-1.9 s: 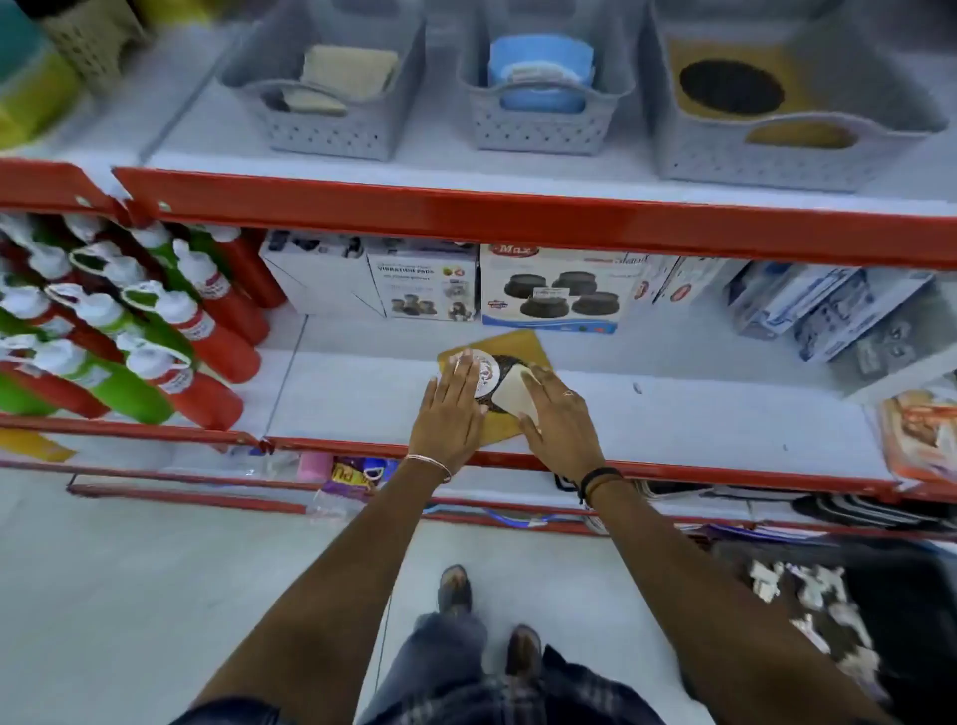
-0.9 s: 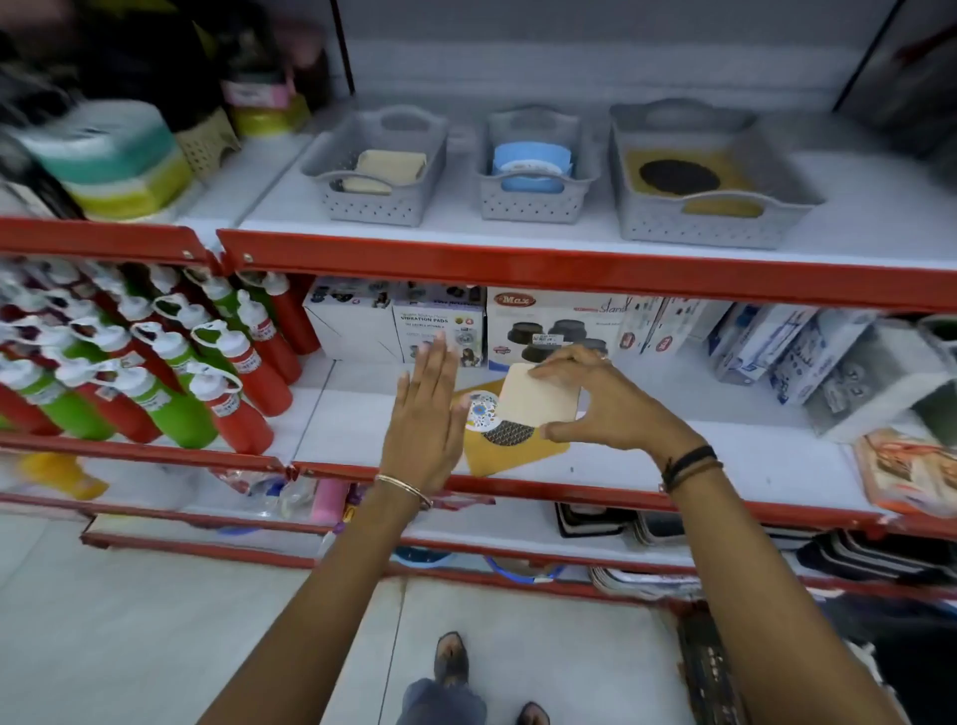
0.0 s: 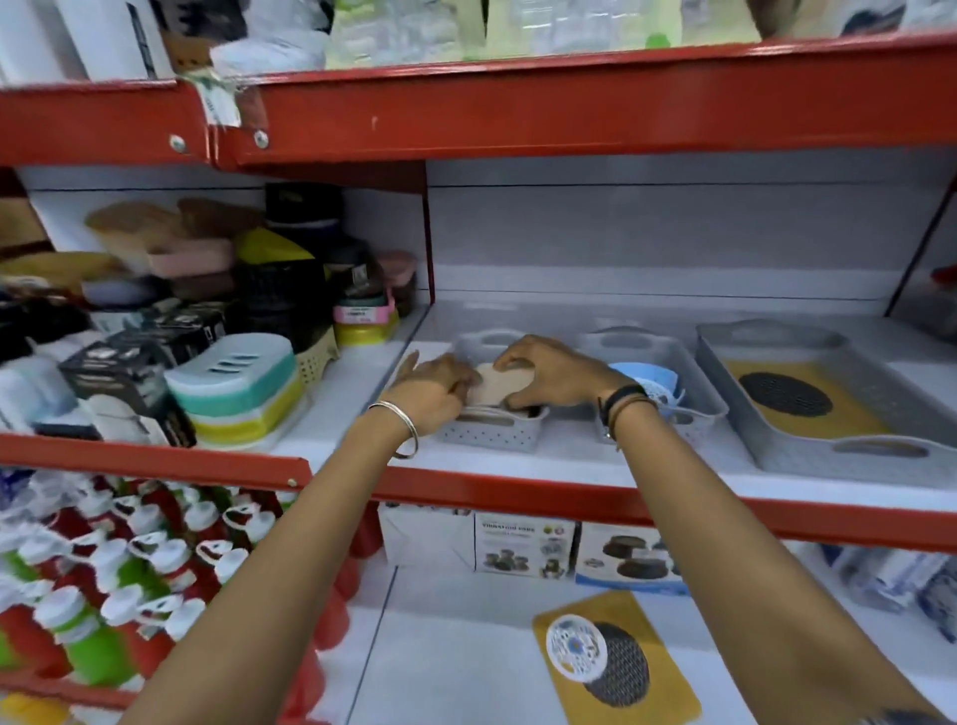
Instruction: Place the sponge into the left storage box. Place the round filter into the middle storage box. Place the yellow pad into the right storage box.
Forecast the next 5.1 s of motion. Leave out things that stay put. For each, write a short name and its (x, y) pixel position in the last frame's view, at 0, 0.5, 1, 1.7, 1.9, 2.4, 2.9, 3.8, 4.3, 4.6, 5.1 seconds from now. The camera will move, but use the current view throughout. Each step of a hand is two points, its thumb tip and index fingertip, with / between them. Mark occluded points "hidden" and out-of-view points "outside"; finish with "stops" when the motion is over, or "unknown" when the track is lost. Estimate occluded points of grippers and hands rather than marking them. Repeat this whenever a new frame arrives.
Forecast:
white round filter: (576, 647) (576, 647) (576, 647) (570, 659) (578, 661) (679, 609) (678, 380) (645, 392) stops
yellow pad with black mesh circle: (615, 664) (615, 664) (615, 664) (615, 664) (615, 664) (615, 664) (615, 664) (615, 664) (615, 664) (617, 667) (637, 663)
left hand: (460, 384)/(478, 380) (456, 382)/(478, 374) (569, 575)/(582, 536) (555, 696)/(535, 643) (559, 696)/(541, 645) (616, 620)/(596, 542) (628, 408)/(633, 349) (688, 429)/(686, 396) (615, 705)/(565, 669) (603, 706)/(561, 702) outside
right hand: (501, 405)/(497, 366) (502, 384)/(497, 363) (605, 547)/(593, 515) (557, 686)/(579, 635) (569, 691)/(587, 639) (691, 674)/(676, 594) (675, 414)/(674, 374) (740, 420)/(727, 394) (700, 692)/(695, 655) (672, 702)/(694, 694) (716, 718)/(726, 708)

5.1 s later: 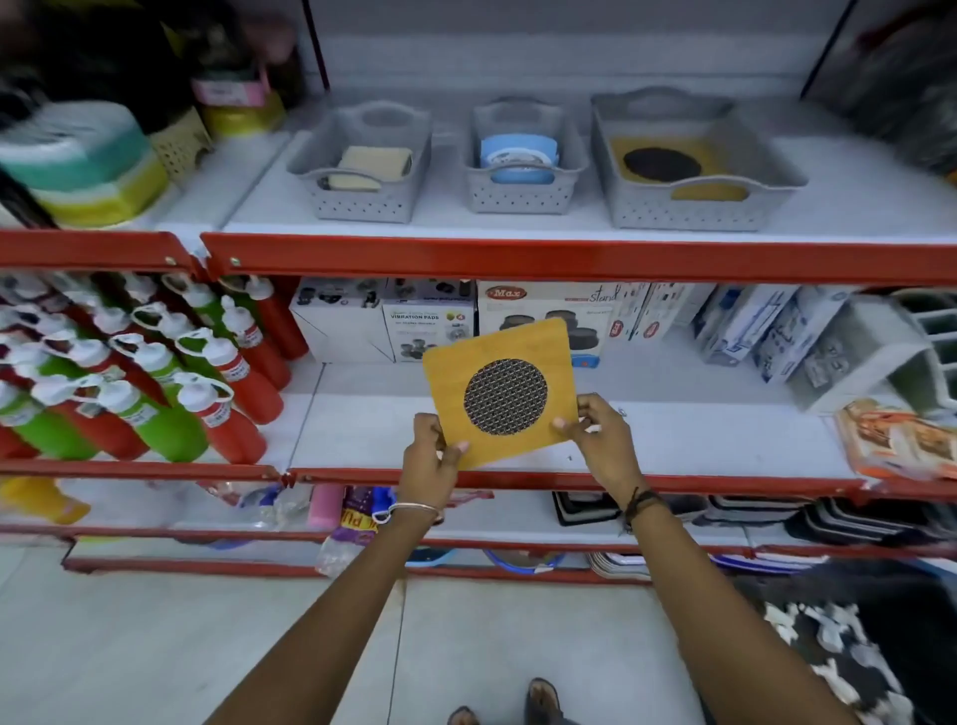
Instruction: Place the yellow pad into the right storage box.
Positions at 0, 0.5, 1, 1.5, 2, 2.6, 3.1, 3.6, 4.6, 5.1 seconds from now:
yellow pad with black mesh circle: (504, 395) (607, 147) (706, 136) (670, 163) (661, 161) (667, 165) stops
small grey perforated basket: (522, 158) (522, 158) (522, 158) (522, 158) (522, 158) (522, 158) (522, 158) (522, 158) (515, 177) (525, 172)
left hand: (462, 444)/(444, 434) (526, 217)/(505, 200) (640, 135)/(645, 128) (651, 176)/(656, 172) (643, 185)/(644, 172) (505, 172)/(510, 128) (457, 117)/(451, 58) (347, 189)/(369, 161) (321, 204)/(351, 230) (555, 197)/(548, 196)
right hand: (554, 420)/(562, 413) (683, 208)/(695, 185) (819, 106)/(800, 132) (697, 179)/(709, 184) (699, 187)/(689, 168) (537, 170)/(531, 129) (483, 114)/(493, 63) (382, 187)/(382, 146) (488, 212)/(489, 224) (676, 175)/(676, 200)

